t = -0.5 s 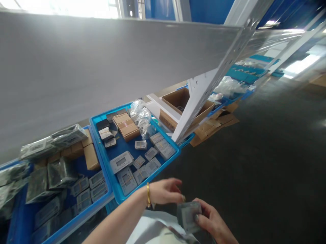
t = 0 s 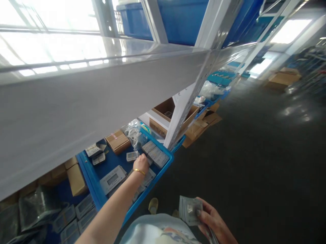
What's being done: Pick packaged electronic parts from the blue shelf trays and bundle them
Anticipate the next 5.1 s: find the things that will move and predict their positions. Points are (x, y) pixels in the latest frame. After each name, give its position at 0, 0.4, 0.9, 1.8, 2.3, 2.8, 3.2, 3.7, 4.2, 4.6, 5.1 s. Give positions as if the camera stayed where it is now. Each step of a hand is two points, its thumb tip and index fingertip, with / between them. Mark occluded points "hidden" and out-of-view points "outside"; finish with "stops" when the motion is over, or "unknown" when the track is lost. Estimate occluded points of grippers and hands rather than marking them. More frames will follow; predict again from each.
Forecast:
stack of grey packaged parts: (190, 211) (193, 199) (185, 197) (185, 196) (180, 185) (179, 177) (172, 178) (166, 180) (144, 162) (143, 158) hidden
small grey packaged part: (148, 161) (142, 159) (158, 176) (165, 192) hidden hidden hidden hidden hidden hidden hidden
bunch of white printed cards: (212, 237) (215, 227) (214, 221) (211, 208) hidden hidden hidden hidden (200, 218) (228, 193) (271, 172)
left hand: (148, 165)/(146, 159) (143, 157)/(144, 154) (156, 166)/(162, 162) (168, 174)/(170, 180) (170, 169)/(167, 174) (169, 167)/(169, 174) (161, 164)/(166, 163) (172, 180)/(164, 169) (142, 155)/(141, 157) (172, 164)/(167, 160) (279, 173)/(269, 179)
right hand: (198, 210)/(193, 210) (200, 199)/(193, 196) (187, 196)/(176, 184) (188, 194)/(177, 185) (183, 184)/(181, 182) (178, 178)/(179, 176) (173, 192)/(174, 178) (174, 199)/(171, 167) (184, 194)/(184, 175) (228, 170)/(215, 169) (309, 173)/(269, 165)

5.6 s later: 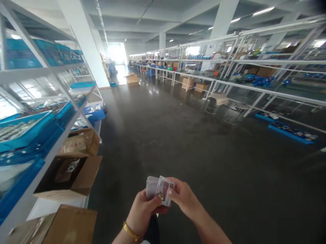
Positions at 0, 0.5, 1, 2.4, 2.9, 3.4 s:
bunch of white printed cards: (159, 189) (160, 130) (158, 106) (150, 83) (147, 79) (148, 74)
left hand: (164, 195)/(164, 194) (162, 129)/(161, 135) (159, 103)/(159, 110) (149, 81)/(149, 85) (146, 77)/(147, 81) (144, 73)/(145, 77)
right hand: (166, 191)/(160, 187) (166, 126)/(161, 131) (160, 103)/(158, 108) (151, 81)/(150, 84) (148, 78)/(148, 81) (147, 74)/(148, 76)

